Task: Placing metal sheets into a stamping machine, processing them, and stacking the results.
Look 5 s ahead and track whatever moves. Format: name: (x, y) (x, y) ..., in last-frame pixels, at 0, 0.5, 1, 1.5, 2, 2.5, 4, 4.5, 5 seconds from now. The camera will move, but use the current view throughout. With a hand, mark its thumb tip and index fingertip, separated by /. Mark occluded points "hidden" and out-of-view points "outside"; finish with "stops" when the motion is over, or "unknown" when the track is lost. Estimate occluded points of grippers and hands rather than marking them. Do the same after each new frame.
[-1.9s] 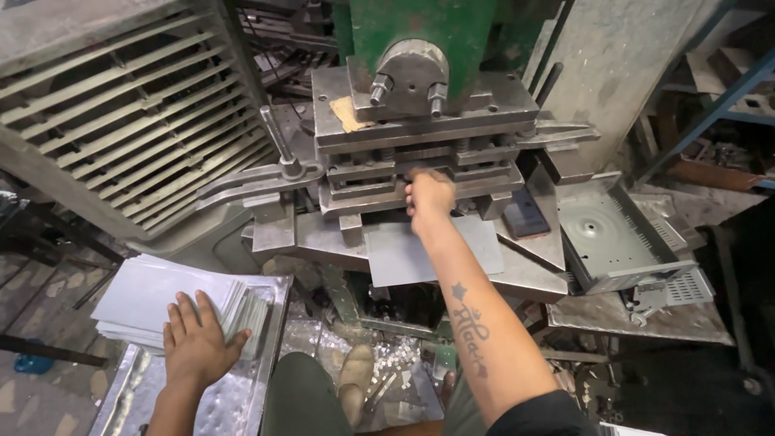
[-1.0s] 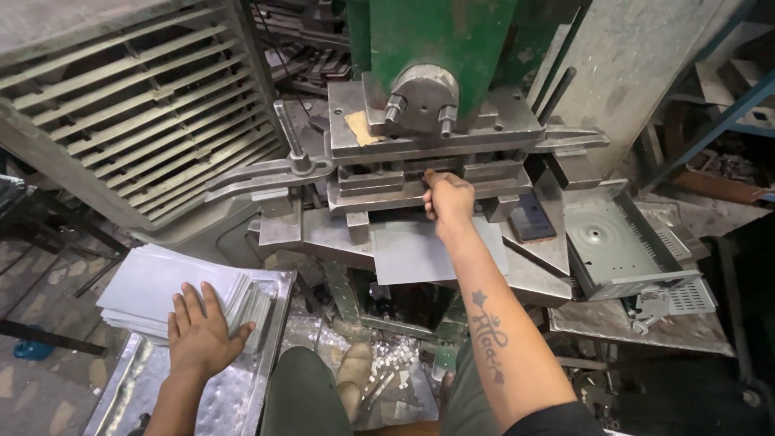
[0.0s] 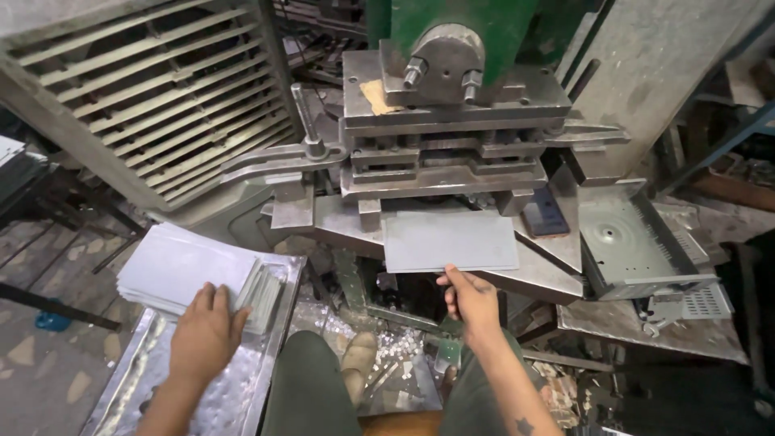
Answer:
grey rectangular metal sheet: (188, 266) (212, 265) (296, 238) (440, 170) (450, 156) (454, 154) (458, 236) stops
grey rectangular metal sheet: hidden hidden (176, 263) (176, 263) (176, 263) (176, 263) (176, 263) (193, 275) (177, 263)
left hand: (243, 310)/(219, 285) (271, 307)/(238, 281) (214, 246)/(232, 240) (375, 182)/(389, 190) (246, 248)/(234, 245) (255, 295)/(213, 262) (140, 253)/(67, 220) (264, 286)/(248, 267) (90, 263)/(70, 278)
right hand: (453, 268)/(442, 284) (446, 289)/(435, 304) (412, 294)/(403, 293) (435, 183)/(432, 186) (444, 166)/(442, 166) (450, 165)/(440, 163) (475, 279)/(464, 291) (449, 298)/(439, 313) (446, 307)/(435, 323)

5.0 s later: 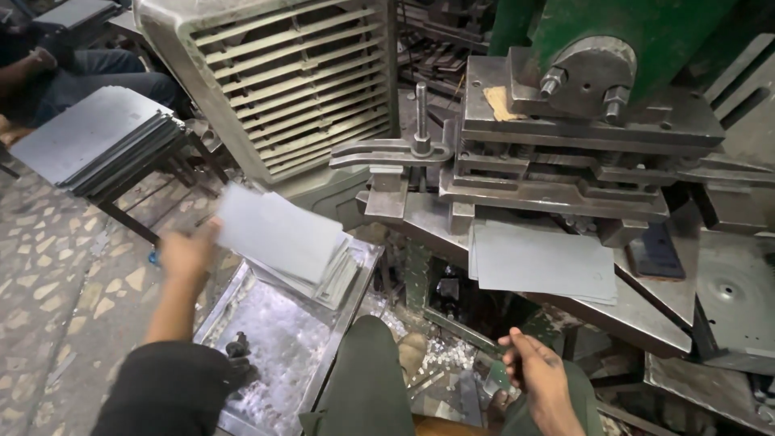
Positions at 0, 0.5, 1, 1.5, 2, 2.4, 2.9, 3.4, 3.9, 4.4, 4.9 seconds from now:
grey rectangular metal sheet: (279, 233) (299, 252) (249, 217) (286, 245) (285, 242) (273, 245) (275, 245) (289, 254) stops
left hand: (210, 219)/(192, 229) (340, 296)/(318, 262) (198, 200)/(189, 209) (237, 262)/(227, 276) (232, 266)/(245, 276) (209, 265)/(218, 274) (214, 268)/(223, 277) (264, 273)/(231, 262) (326, 286)/(319, 260) (334, 280)/(322, 258) (336, 282)/(321, 260)
right hand: (517, 330)/(502, 344) (494, 339)/(480, 351) (501, 347)/(488, 358) (515, 358)/(502, 369) (512, 361)/(500, 373) (513, 366)/(501, 379) (513, 369)/(500, 381) (507, 371)/(494, 382) (496, 382)/(488, 394) (486, 390)/(477, 397) (484, 390)/(475, 401)

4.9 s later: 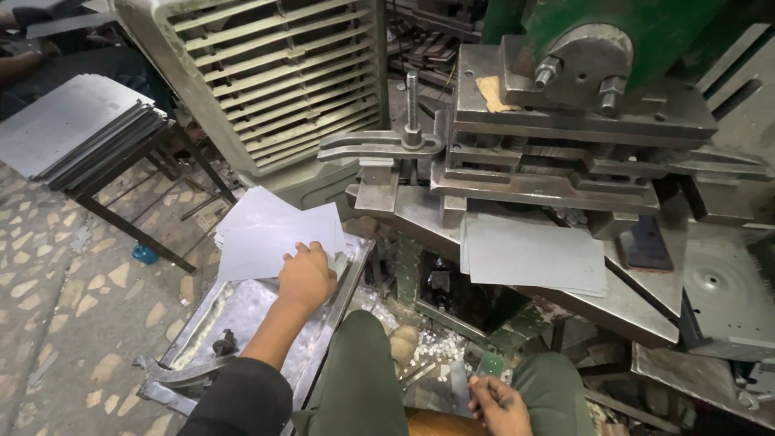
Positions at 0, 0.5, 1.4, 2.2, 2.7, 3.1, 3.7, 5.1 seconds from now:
left hand: (327, 277)/(311, 254) (329, 276)/(311, 254) (331, 274)/(311, 252) (339, 276)/(315, 255) (333, 278)/(319, 248) (336, 277)/(322, 247) (338, 278)/(324, 247) (339, 264)/(334, 231)

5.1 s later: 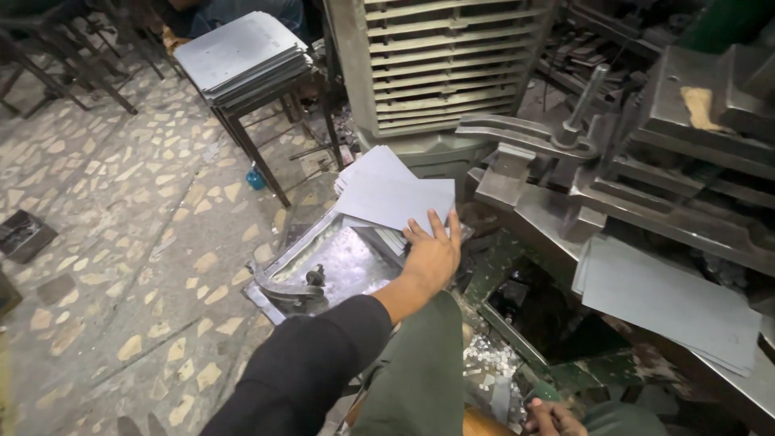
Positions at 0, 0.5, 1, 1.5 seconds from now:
grey rectangular metal sheet: (394, 201) (397, 182) (395, 203) (396, 205)
left hand: (445, 244)/(451, 210) (450, 203)/(456, 167) (441, 223)/(438, 192) (345, 208)/(346, 210)

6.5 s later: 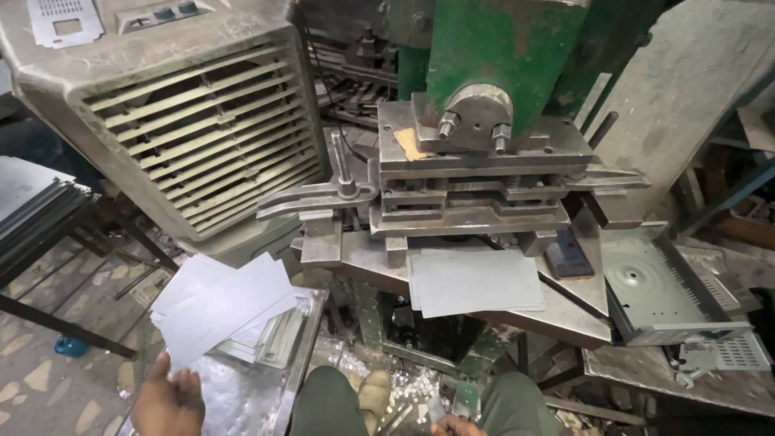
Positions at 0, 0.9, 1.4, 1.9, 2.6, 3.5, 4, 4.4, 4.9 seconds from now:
grey rectangular metal sheet: (226, 309) (244, 306) stops
left hand: (156, 360)/(172, 370) (258, 308)/(224, 291) stops
right hand: (433, 427)/outside (325, 309)/(316, 307) (310, 286)/(311, 279) (311, 283)/(310, 278) (312, 283)/(310, 279) (306, 284)/(305, 279) (304, 282)/(302, 279) (308, 282)/(306, 279) (317, 285)/(307, 280)

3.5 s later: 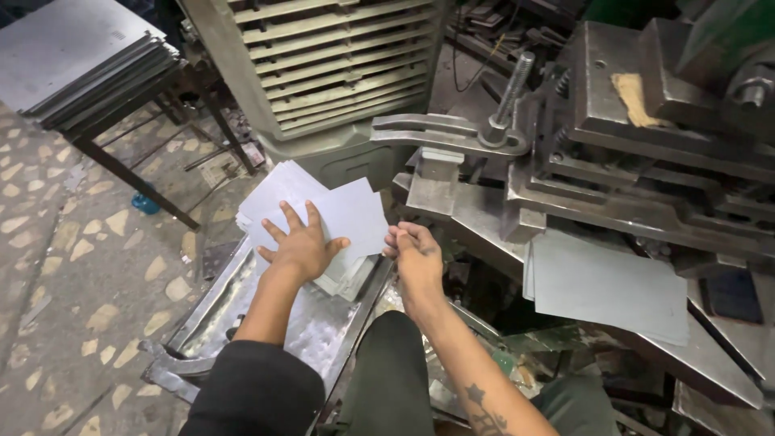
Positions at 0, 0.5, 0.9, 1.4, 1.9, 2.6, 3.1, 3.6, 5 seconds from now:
grey rectangular metal sheet: (327, 226) (328, 228) (328, 228) (327, 227) (325, 228) (312, 230) (347, 197) (469, 235) (620, 193)
grey rectangular metal sheet: (377, 205) (380, 205) (379, 205) (379, 205) (378, 206) (321, 243) stops
left hand: (345, 239)/(308, 207) (345, 240)/(309, 207) (345, 238)/(308, 206) (345, 239)/(309, 207) (345, 240)/(308, 208) (289, 268)/(218, 257) (263, 226)/(265, 218) (405, 278)/(408, 269) (389, 242)/(350, 205)
right hand: (403, 232)/(400, 224) (402, 229)/(398, 223) (406, 230)/(401, 225) (414, 235)/(402, 226) (414, 240)/(402, 228) (447, 260)/(434, 246) (498, 314)/(484, 311) (581, 319)/(571, 295) (637, 206)/(630, 212)

